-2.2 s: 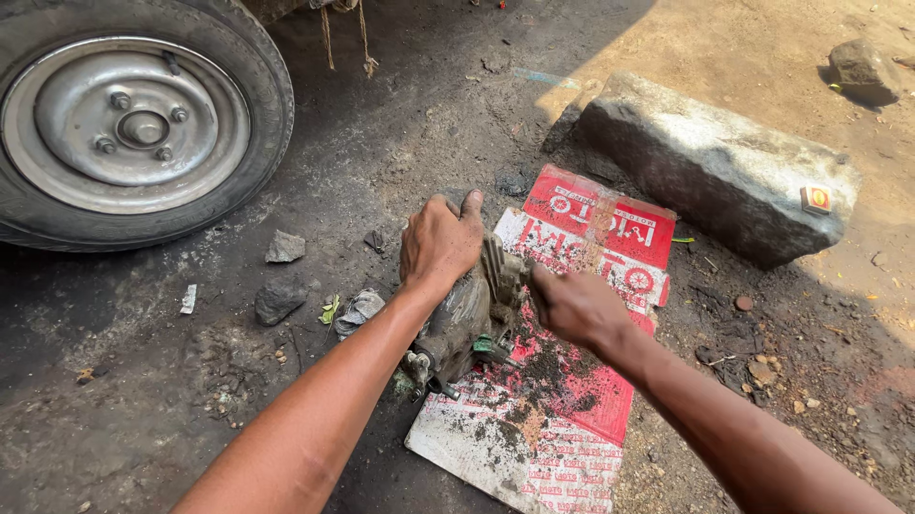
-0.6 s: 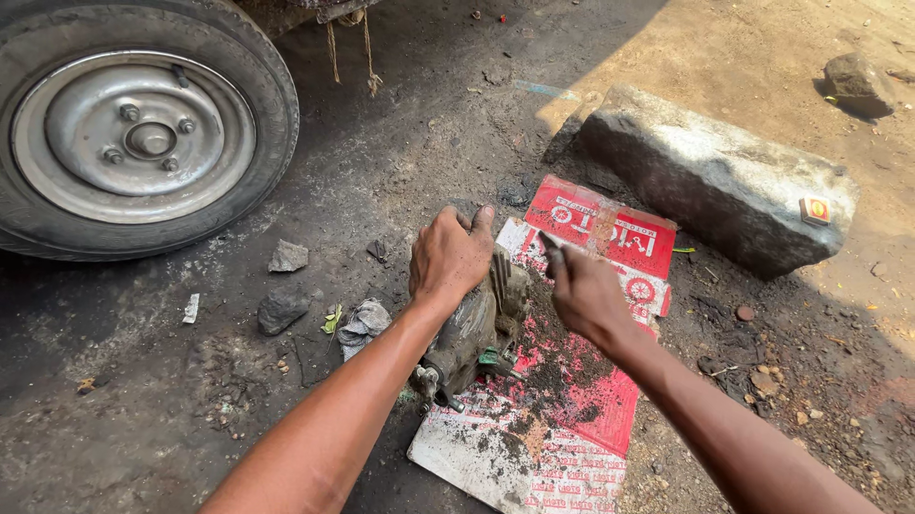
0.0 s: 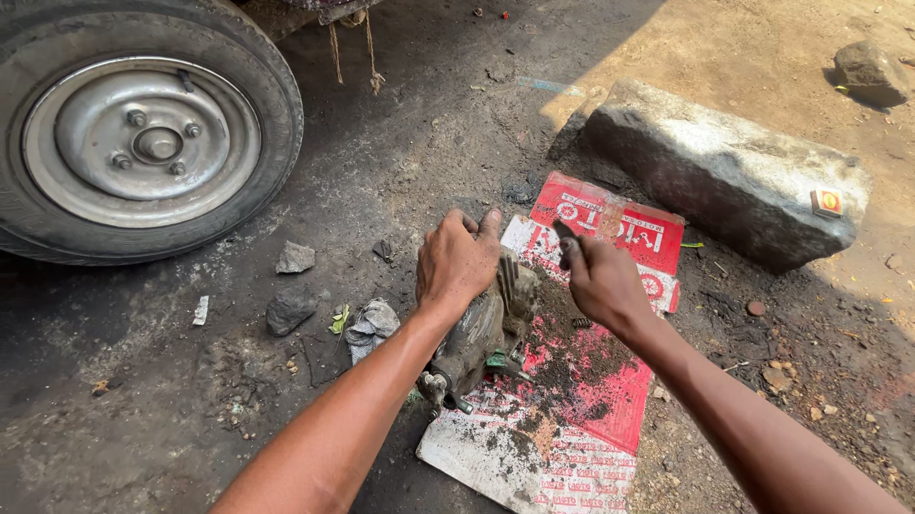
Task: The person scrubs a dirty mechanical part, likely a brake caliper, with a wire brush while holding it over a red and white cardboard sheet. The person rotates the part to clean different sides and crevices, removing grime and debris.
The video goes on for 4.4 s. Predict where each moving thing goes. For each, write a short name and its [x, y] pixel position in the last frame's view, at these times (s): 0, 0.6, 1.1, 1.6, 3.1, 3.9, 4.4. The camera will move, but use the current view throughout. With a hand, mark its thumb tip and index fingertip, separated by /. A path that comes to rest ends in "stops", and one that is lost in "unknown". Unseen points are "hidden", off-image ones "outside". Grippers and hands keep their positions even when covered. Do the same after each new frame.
thin metal scraping tool: [563, 234] [567, 231] [521, 324] [524, 301] [528, 298] [531, 278] [524, 310]
left hand: [495, 216]/[477, 240] [496, 221]/[472, 240] [494, 217]/[469, 234] [493, 214]/[468, 230] [493, 212]/[469, 230] [485, 213]/[459, 228] [486, 214]/[463, 227]
right hand: [575, 248]/[572, 270] [575, 239]/[574, 269] [519, 318]/[542, 347] [526, 309]/[543, 330] [535, 302]/[546, 321] [538, 296]/[549, 306] [531, 319]/[545, 337]

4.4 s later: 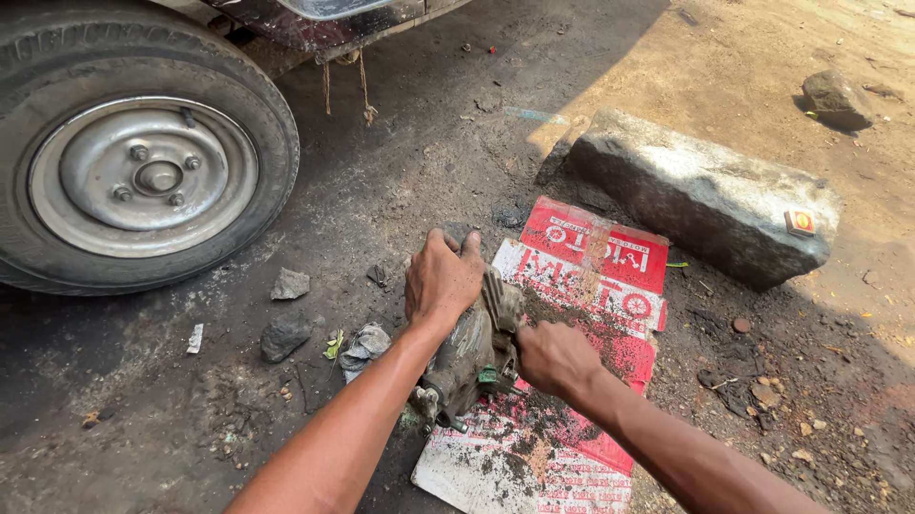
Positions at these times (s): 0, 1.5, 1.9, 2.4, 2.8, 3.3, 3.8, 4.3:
grimy finned metal engine casing: [469, 343] [463, 341] [467, 341] [466, 347] [469, 346] [454, 341] [453, 332] [450, 331]
thin metal scraping tool: [516, 328] [509, 316] [510, 291] [518, 333] [517, 309] [515, 322] [516, 293] [519, 337]
left hand: [476, 236]/[454, 249] [466, 232]/[445, 246] [477, 234]/[456, 251] [478, 238]/[458, 252] [480, 239]/[458, 251] [456, 241]/[442, 258] stops
right hand: [524, 337]/[537, 355] [512, 322]/[532, 335] [520, 304]/[535, 314] [523, 333]/[534, 343] [528, 320]/[543, 332] [519, 328]/[535, 345] [529, 306]/[545, 312] [520, 337]/[540, 358]

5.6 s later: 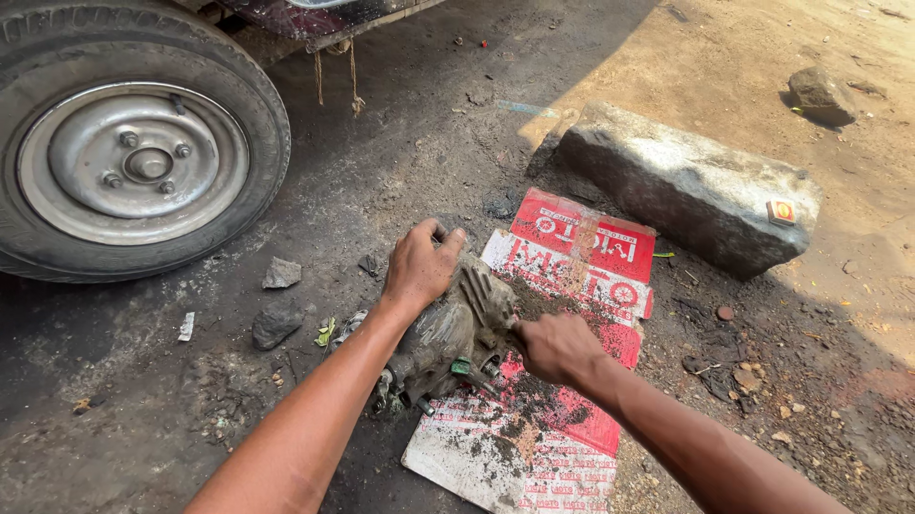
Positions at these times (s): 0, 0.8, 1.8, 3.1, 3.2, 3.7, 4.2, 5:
grimy finned metal engine casing: [443, 327] [443, 321] [431, 325] [425, 332] [425, 333] [423, 330] [426, 333] [430, 327]
thin metal scraping tool: [512, 328] [509, 324] [532, 283] [501, 323] [502, 321] [504, 321] [497, 314] [494, 301]
left hand: [460, 233]/[447, 246] [451, 230]/[438, 255] [436, 239]/[435, 259] [404, 248]/[389, 261] [405, 248]/[390, 259] [395, 249]/[380, 256] [400, 246]/[382, 260] [422, 243]/[411, 255]
right hand: [512, 328]/[535, 350] [514, 327]/[527, 342] [539, 289]/[548, 289] [495, 325]/[493, 335] [495, 322]/[494, 332] [501, 323]/[498, 331] [493, 323]/[498, 318] [492, 308]/[495, 300]

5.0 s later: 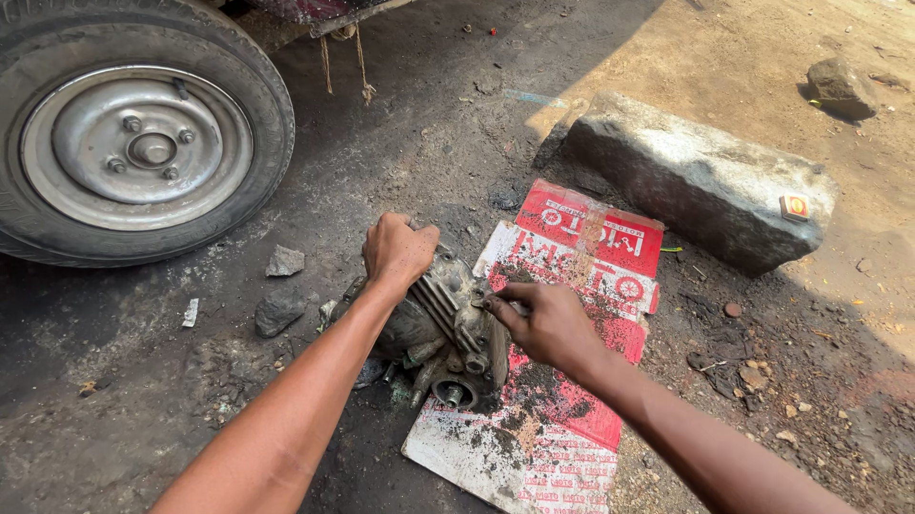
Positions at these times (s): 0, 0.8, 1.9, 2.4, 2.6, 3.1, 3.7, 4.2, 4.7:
thin metal scraping tool: [496, 297] [508, 278] [509, 294] [529, 272] [530, 270] [516, 285] [515, 308] [512, 309] [502, 304]
left hand: [425, 238]/[414, 250] [428, 242]/[421, 256] [444, 248]/[431, 261] [435, 244]/[418, 260] [436, 245]/[421, 263] [443, 247]/[430, 259] [432, 245]/[423, 258] [427, 243]/[413, 259] [406, 242]/[393, 254]
right hand: [493, 305]/[497, 297] [517, 281]/[509, 289] [511, 296]/[512, 290] [526, 275]/[522, 275] [532, 271]/[540, 269] [515, 288]/[518, 295] [516, 309]/[524, 329] [517, 314]/[517, 323] [513, 313]/[506, 314]

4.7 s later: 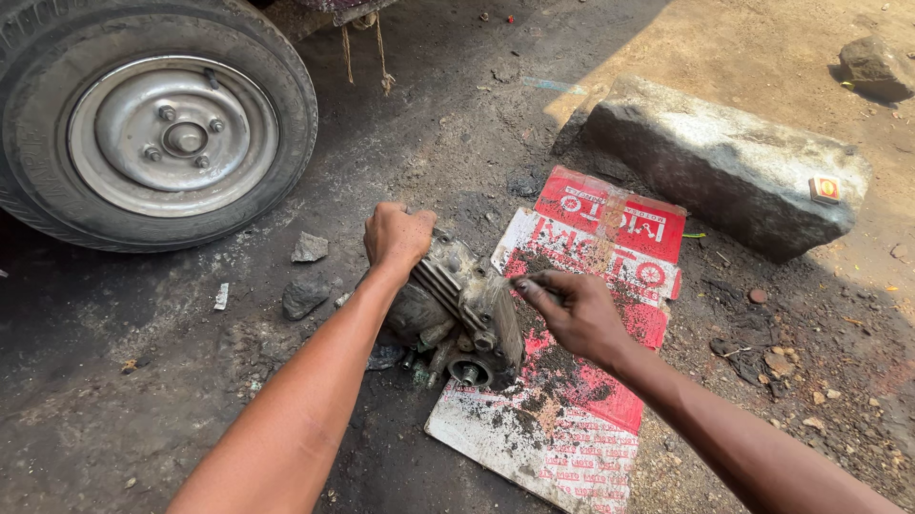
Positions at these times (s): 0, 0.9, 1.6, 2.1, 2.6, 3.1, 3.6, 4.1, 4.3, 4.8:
grimy finned metal engine casing: [446, 303] [445, 301] [444, 301] [447, 304] [461, 303] [463, 295] [460, 290] [457, 293] stops
thin metal scraping tool: [522, 283] [523, 324] [533, 296] [540, 320] [546, 318] [544, 308] [539, 299] [538, 295] [536, 292] [538, 301]
left hand: [427, 223]/[414, 235] [424, 216]/[413, 230] [421, 216]/[415, 233] [451, 207]/[431, 234] [486, 219]/[448, 229] [484, 211]/[449, 226] [467, 207]/[435, 222] [467, 208]/[438, 225] [468, 207]/[440, 224] [469, 213]/[437, 232]
right hand: [533, 292]/[526, 293] [530, 337]/[522, 323] [535, 302]/[536, 303] [538, 323]/[540, 320] [548, 326]/[546, 324] [547, 312]/[543, 313] [536, 301]/[531, 293] [540, 299]/[540, 295] [538, 298]/[538, 290] [539, 305]/[538, 303]

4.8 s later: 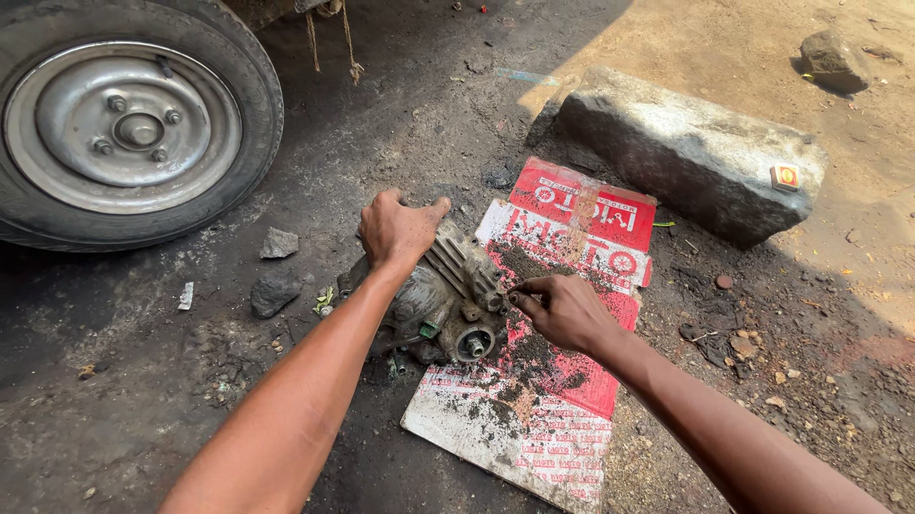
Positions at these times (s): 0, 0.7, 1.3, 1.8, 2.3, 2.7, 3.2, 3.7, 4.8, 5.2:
grimy finned metal engine casing: [435, 291] [421, 293] [409, 292] [405, 297] [406, 296] [406, 297] [401, 297] [405, 295] [415, 287] [410, 288]
thin metal scraping tool: [515, 293] [507, 286] [495, 303] [499, 325] [505, 314] [505, 336] [500, 332] [495, 314] [508, 308] [498, 336]
left hand: [443, 205]/[412, 224] [425, 206]/[395, 229] [392, 209]/[361, 236] [392, 214]/[362, 240] [397, 212]/[368, 237] [396, 213]/[369, 237] [387, 216]/[361, 241] [386, 215]/[355, 243] [414, 199]/[383, 218] [405, 201]/[365, 210]
right hand: [515, 297]/[515, 295] [514, 292]/[510, 296] [501, 307]/[498, 307] [506, 327]/[499, 322] [517, 314]/[504, 311] [511, 339]/[500, 333] [505, 340]/[501, 332] [504, 321]/[495, 307] [518, 316]/[509, 307] [506, 343]/[507, 337]

